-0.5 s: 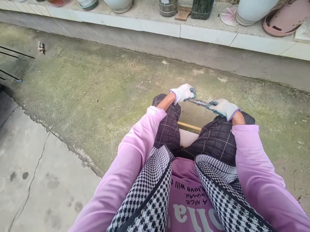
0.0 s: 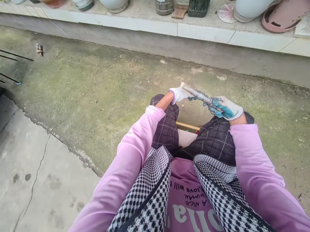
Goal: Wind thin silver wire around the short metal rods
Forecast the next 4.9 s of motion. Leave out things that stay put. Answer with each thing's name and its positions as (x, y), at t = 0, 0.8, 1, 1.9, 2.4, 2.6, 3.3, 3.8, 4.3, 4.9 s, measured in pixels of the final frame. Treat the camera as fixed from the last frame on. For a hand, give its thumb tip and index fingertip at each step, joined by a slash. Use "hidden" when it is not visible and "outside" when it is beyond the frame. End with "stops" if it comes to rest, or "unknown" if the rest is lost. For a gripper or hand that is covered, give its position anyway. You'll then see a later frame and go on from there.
thick rod wound with silver wire: (200, 96) (201, 86) (203, 87) (201, 86) (199, 87) (195, 107) (205, 82) (204, 83) (203, 84) (196, 106)
left hand: (200, 94)/(195, 95) (193, 100)/(199, 97) (192, 98)/(198, 97) (192, 99)/(200, 99) (193, 99)/(197, 100) (191, 101)/(191, 100) (194, 100)/(199, 100) (194, 100)/(192, 100) (193, 98)/(197, 98) (194, 99)/(193, 97)
right hand: (208, 102)/(206, 107) (202, 94)/(207, 96) (202, 94)/(208, 98) (201, 96)/(203, 96) (201, 100)/(203, 99) (202, 115)/(204, 113) (205, 96)/(205, 95) unknown

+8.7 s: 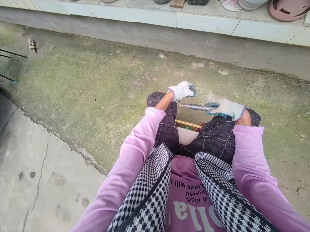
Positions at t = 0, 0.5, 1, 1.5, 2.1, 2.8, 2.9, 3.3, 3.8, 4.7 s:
thick rod wound with silver wire: (197, 108) (208, 80) (208, 81) (203, 89) (204, 85) (200, 95) (196, 104) (207, 87) (217, 74) (206, 96)
small rod with silver wire: (181, 103) (184, 106) (196, 95) (186, 116) hidden hidden hidden hidden (187, 113) (183, 110)
left hand: (192, 97)/(194, 96) (196, 79)/(197, 74) (197, 89)/(203, 84) (202, 104)/(209, 102) (198, 102)/(205, 100) unknown
right hand: (205, 113)/(206, 112) (209, 94)/(210, 90) (206, 95)/(208, 90) (206, 98)/(207, 96) (206, 100)/(211, 96) (208, 106)/(208, 104) (204, 112)/(205, 110) (208, 97)/(210, 97) (214, 89)/(214, 87) (209, 104)/(210, 103)

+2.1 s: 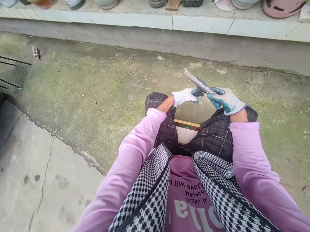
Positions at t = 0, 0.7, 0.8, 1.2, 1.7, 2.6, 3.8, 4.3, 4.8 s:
thick rod wound with silver wire: (200, 84) (197, 94) (193, 104) (204, 86) (212, 73) (203, 95) (198, 103) (202, 87) (217, 72)
small rod with silver wire: hidden hidden hidden hidden (186, 112) (181, 109) (179, 108) (185, 100) (191, 106)
right hand: (202, 98)/(207, 95) (205, 104)/(205, 103) (201, 111)/(203, 109) (205, 96)/(208, 95) (210, 87)/(210, 86) (207, 103)/(208, 102) (203, 111)/(205, 108) (204, 97)/(206, 96) (213, 89)/(214, 86)

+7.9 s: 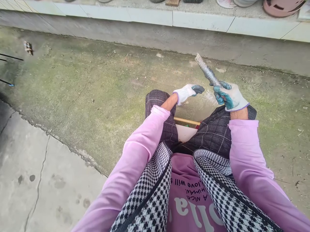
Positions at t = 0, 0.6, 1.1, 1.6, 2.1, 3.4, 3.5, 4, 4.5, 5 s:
thick rod wound with silver wire: (209, 73) (223, 67) (235, 64) (226, 63) (199, 103) (207, 75) (206, 74) (206, 73) (207, 79) (214, 75)
small rod with silver wire: (186, 104) (187, 107) (188, 110) (183, 106) (181, 108) (180, 103) (183, 105) (181, 102) (181, 101) (181, 108)
left hand: (194, 96)/(204, 91) (205, 89)/(205, 94) (204, 91)/(205, 87) (196, 71)/(194, 78) (200, 83)/(194, 85) (190, 77)/(190, 75) (191, 75)/(189, 76) (180, 66)/(181, 72) (185, 72)/(183, 79) (195, 85)/(192, 82)
right hand: (208, 90)/(213, 88) (217, 80)/(221, 80) (224, 76)/(227, 77) (219, 83)/(221, 81) (207, 108)/(210, 106) (206, 91)/(211, 89) (205, 91)/(211, 89) (206, 91)/(210, 89) (211, 97)/(212, 94) (218, 94)/(216, 94)

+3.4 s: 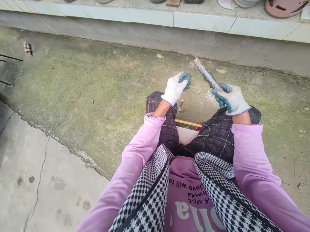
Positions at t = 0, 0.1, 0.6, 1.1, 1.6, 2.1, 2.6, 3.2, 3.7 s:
thick rod wound with silver wire: (208, 76) (207, 76) (208, 75) (209, 81) (216, 78) (219, 77) (231, 73) (241, 73) (240, 71)
left hand: (191, 78)/(190, 76) (192, 76)/(190, 77) (181, 68)/(182, 74) (186, 74)/(184, 81) (196, 87)/(193, 83) (203, 98)/(203, 91) (206, 96)/(200, 98) (197, 90)/(195, 92) (194, 92)/(199, 101)
right hand: (207, 93)/(212, 91) (206, 93)/(212, 91) (207, 93)/(211, 90) (213, 99)/(214, 96) (221, 97)/(218, 96) (224, 99)/(221, 99) (233, 102)/(222, 98) (234, 106)/(223, 100) (235, 110)/(223, 100)

